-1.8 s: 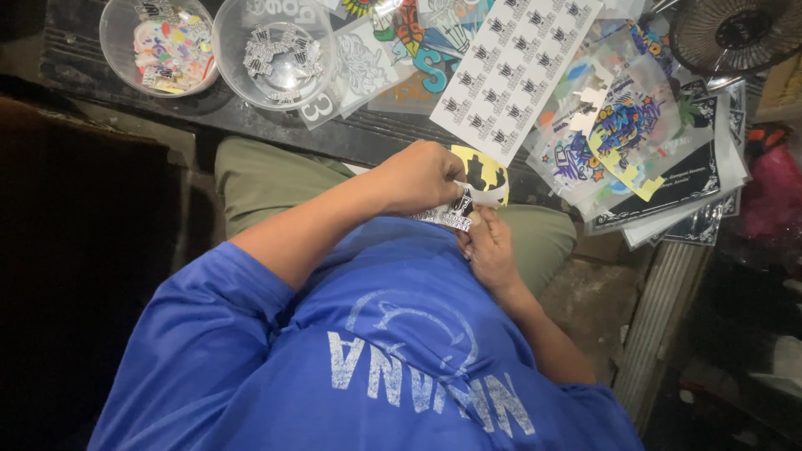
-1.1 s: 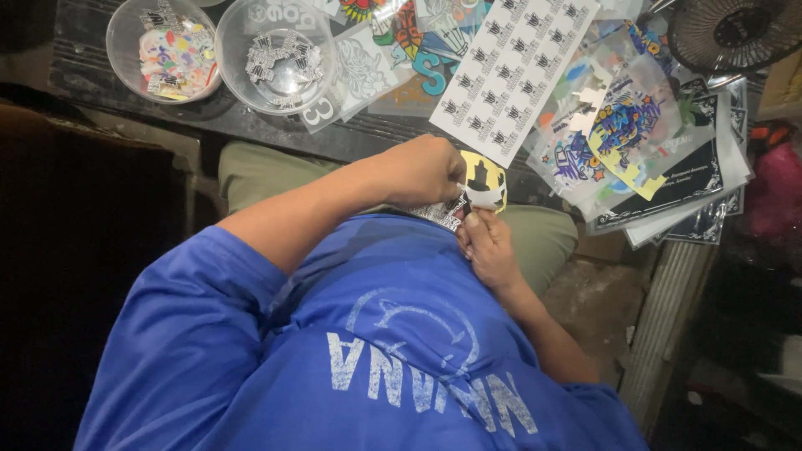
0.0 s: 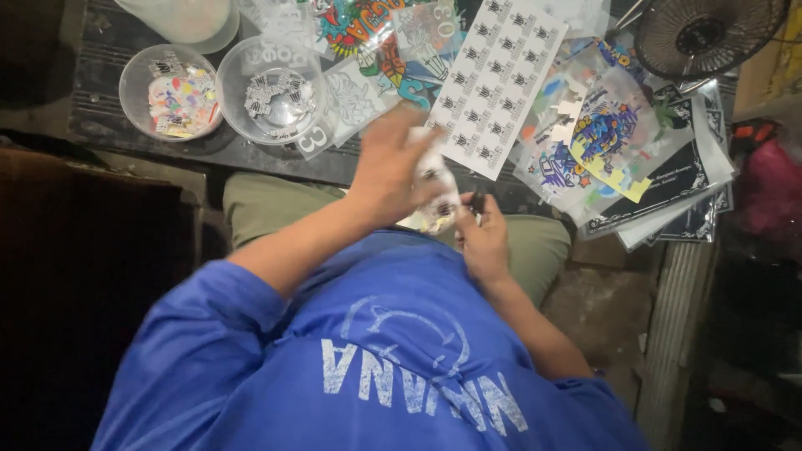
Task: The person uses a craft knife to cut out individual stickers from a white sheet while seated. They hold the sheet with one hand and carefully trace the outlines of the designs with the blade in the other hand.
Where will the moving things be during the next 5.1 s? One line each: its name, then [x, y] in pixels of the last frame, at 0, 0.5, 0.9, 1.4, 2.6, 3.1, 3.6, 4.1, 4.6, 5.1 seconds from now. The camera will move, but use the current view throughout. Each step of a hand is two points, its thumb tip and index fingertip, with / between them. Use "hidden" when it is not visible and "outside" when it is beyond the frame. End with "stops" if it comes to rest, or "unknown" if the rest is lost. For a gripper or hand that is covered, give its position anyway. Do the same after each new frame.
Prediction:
white sticker strip with black logos: [434, 185] [433, 177] [429, 179] [445, 180] [409, 142] [410, 145] [409, 148] [415, 150] stops
small cutting tool with black blades and blue-white handle: [477, 207] [479, 210] [489, 203] [477, 194] [469, 235] [460, 236] stops
left hand: [453, 183]/[443, 129] [432, 194]/[422, 197] [438, 204]/[434, 201] [439, 204]/[433, 217] [430, 171]/[424, 166] [429, 178]/[427, 184] [437, 187]/[433, 188] [433, 187]/[427, 193] [434, 189]/[427, 195] [440, 192]/[433, 199]
right hand: [459, 210]/[460, 203] [456, 210]/[459, 203] [474, 197]/[467, 192] [452, 193]/[460, 195] [481, 223]/[459, 206] [467, 223]/[442, 215] [461, 225]/[438, 217] [461, 224]/[437, 226] [460, 225]/[437, 230] [460, 225]/[440, 233]

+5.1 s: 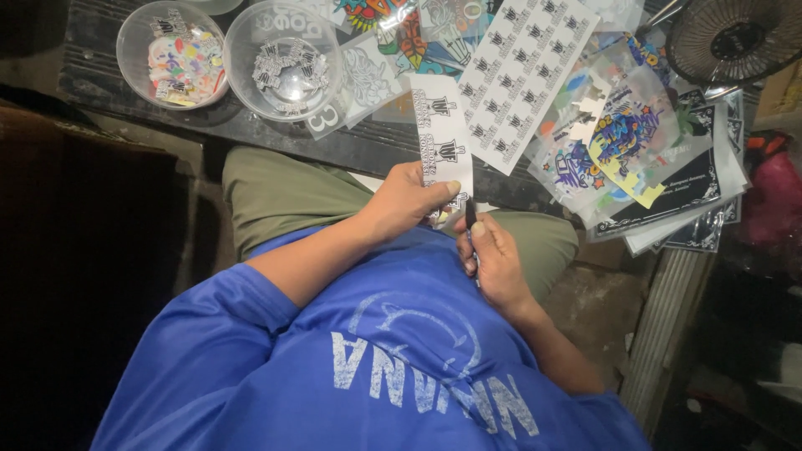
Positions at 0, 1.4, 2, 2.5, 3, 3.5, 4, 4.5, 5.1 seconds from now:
small cutting tool with black blades and blue-white handle: [472, 233] [472, 233] [469, 233] [471, 232] [473, 231] [472, 230] [474, 229] [477, 227] [472, 206]
left hand: [461, 187]/[453, 193] [459, 192]/[449, 198] [451, 195]/[446, 197] [454, 196]/[450, 201] [459, 195]/[454, 201] [456, 191]/[452, 197] [459, 192]/[453, 199] [463, 202]/[453, 210] [469, 180]/[457, 195]
right hand: [477, 222]/[456, 229] [477, 228]/[456, 233] [473, 229]/[454, 237] [476, 228]/[456, 234] [477, 226]/[455, 233] [476, 226]/[456, 231] [478, 226]/[457, 231] [481, 223]/[460, 227] [475, 202]/[457, 207]

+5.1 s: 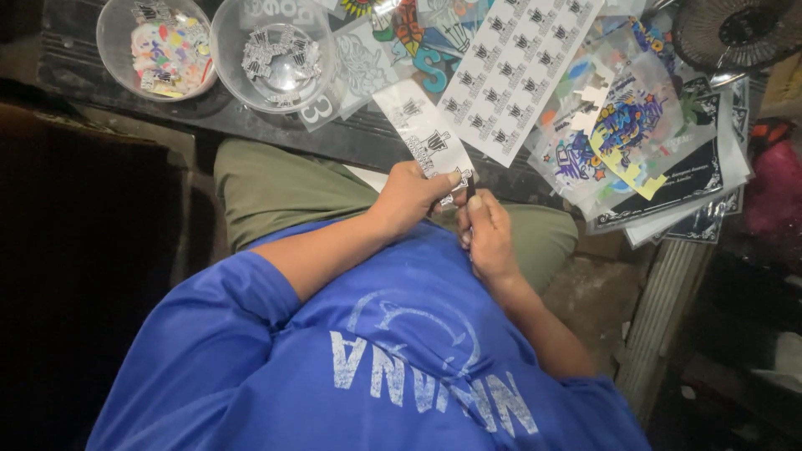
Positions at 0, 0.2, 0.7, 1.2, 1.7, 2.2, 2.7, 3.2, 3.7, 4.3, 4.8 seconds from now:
white sticker strip with black logos: [427, 137] [427, 137] [426, 134] [432, 131] [437, 128] [440, 126] [444, 124] [450, 121] [455, 125] [465, 126] [454, 107]
small cutting tool with black blades and blue-white handle: [471, 200] [472, 199] [470, 199] [467, 200] [465, 194] [464, 194] [464, 196] [465, 197] [463, 198] [464, 200] [472, 222]
left hand: [468, 175]/[456, 190] [466, 177]/[455, 190] [464, 179]/[455, 191] [447, 182]/[442, 191] [442, 178]/[442, 181] [438, 178]/[439, 182] [436, 179]/[439, 183] [436, 178]/[438, 182] [432, 174]/[435, 176] [438, 172]/[440, 169] [447, 146]/[443, 145]

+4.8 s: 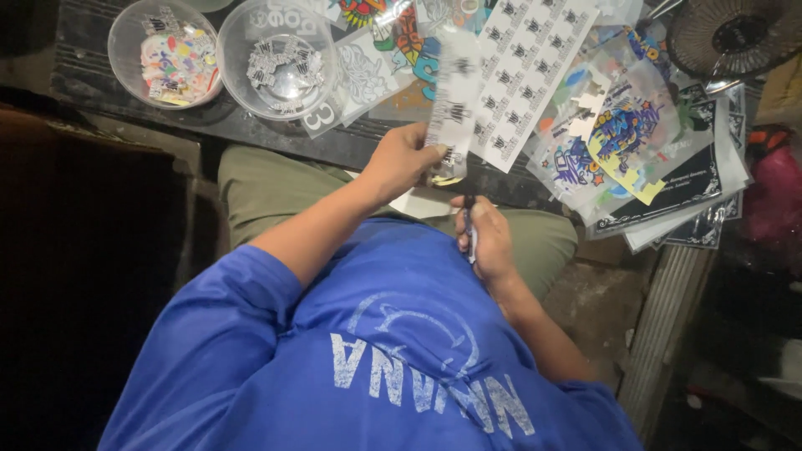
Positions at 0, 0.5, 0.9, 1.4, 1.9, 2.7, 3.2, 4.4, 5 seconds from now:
white sticker strip with black logos: [452, 113] [467, 172] [484, 169] [451, 130] [448, 119] [437, 114] [437, 116] [444, 122] [436, 110]
small cutting tool with black blades and blue-white handle: [471, 225] [481, 221] [483, 212] [479, 209] [482, 195] [481, 207] [545, 190] [507, 202] [498, 202]
left hand: [446, 151]/[442, 150] [441, 194]/[446, 176] [450, 188]/[443, 180] [437, 162]/[436, 159] [431, 159]/[431, 157] [424, 154]/[421, 152] [428, 153]/[426, 151] [436, 163]/[433, 157] [433, 159]/[427, 150]
right hand: [476, 205]/[454, 202] [487, 194]/[479, 188] [482, 176]/[486, 176] [495, 181]/[480, 176] [476, 184]/[467, 182] [482, 183]/[470, 186] [543, 186]/[537, 195] [509, 189]/[496, 183] [483, 194]/[486, 193]

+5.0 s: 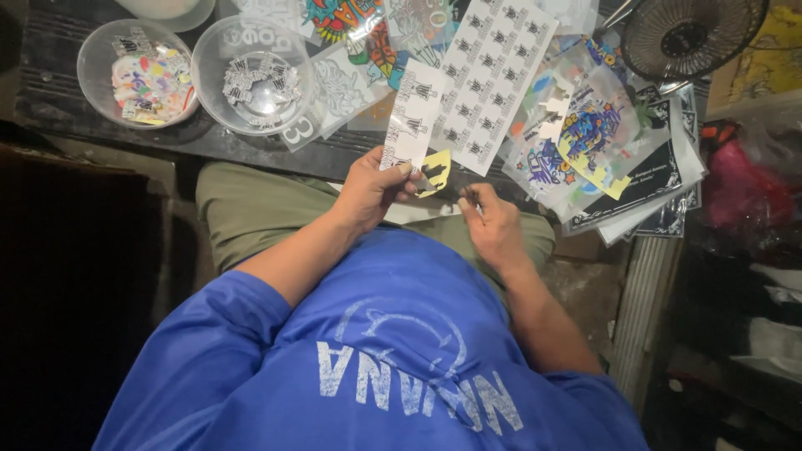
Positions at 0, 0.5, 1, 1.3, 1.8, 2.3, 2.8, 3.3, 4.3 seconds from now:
white sticker strip with black logos: [412, 120] [409, 121] [413, 121] [414, 121] [431, 132] [441, 137] [442, 139] [451, 155] [454, 157]
small cutting tool with black blades and blue-white handle: [477, 205] [479, 199] [472, 201] [462, 204] [463, 220] [444, 225] [452, 230] [462, 217] [462, 222]
left hand: [413, 167]/[407, 159] [411, 166]/[405, 157] [413, 166]/[408, 158] [413, 165]/[407, 159] [420, 173]/[417, 169] [421, 167]/[422, 172] [421, 175]/[422, 172] [430, 181]/[426, 187] [428, 181]/[424, 188]
right hand: [463, 198]/[466, 197] [491, 186]/[458, 182] [465, 204]/[453, 196] [459, 206]/[459, 202] [471, 202]/[445, 195] [454, 213]/[425, 211] [454, 216]/[431, 206] [474, 194]/[449, 180] [469, 203]/[449, 182]

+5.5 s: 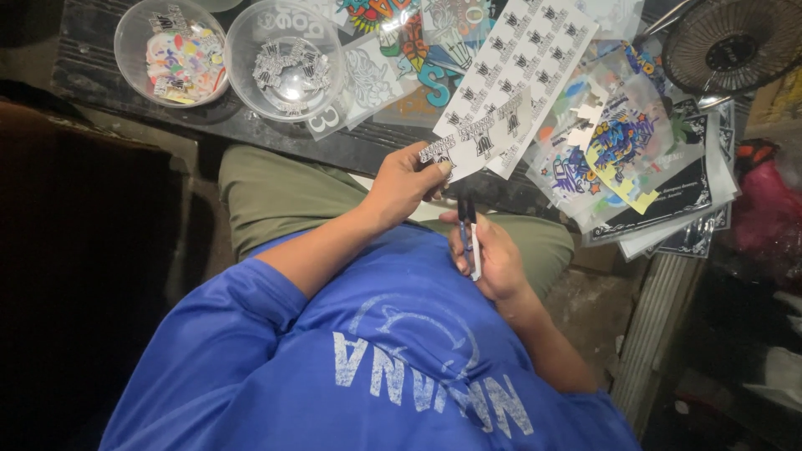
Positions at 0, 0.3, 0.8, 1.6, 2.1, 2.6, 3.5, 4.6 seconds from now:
white sticker strip with black logos: [477, 142] [481, 144] [485, 149] [490, 158] [491, 161] [490, 163] [492, 164] [492, 170]
left hand: [446, 166]/[446, 173] [448, 170]/[446, 176] [454, 173]/[453, 180] [456, 180]/[456, 184] [456, 180]/[458, 188] [456, 179]/[459, 189] [455, 180]/[460, 190] [452, 182]/[454, 195]
right hand: [479, 219]/[445, 215] [479, 221]/[448, 217] [476, 221]/[449, 223] [474, 222]/[449, 229] stops

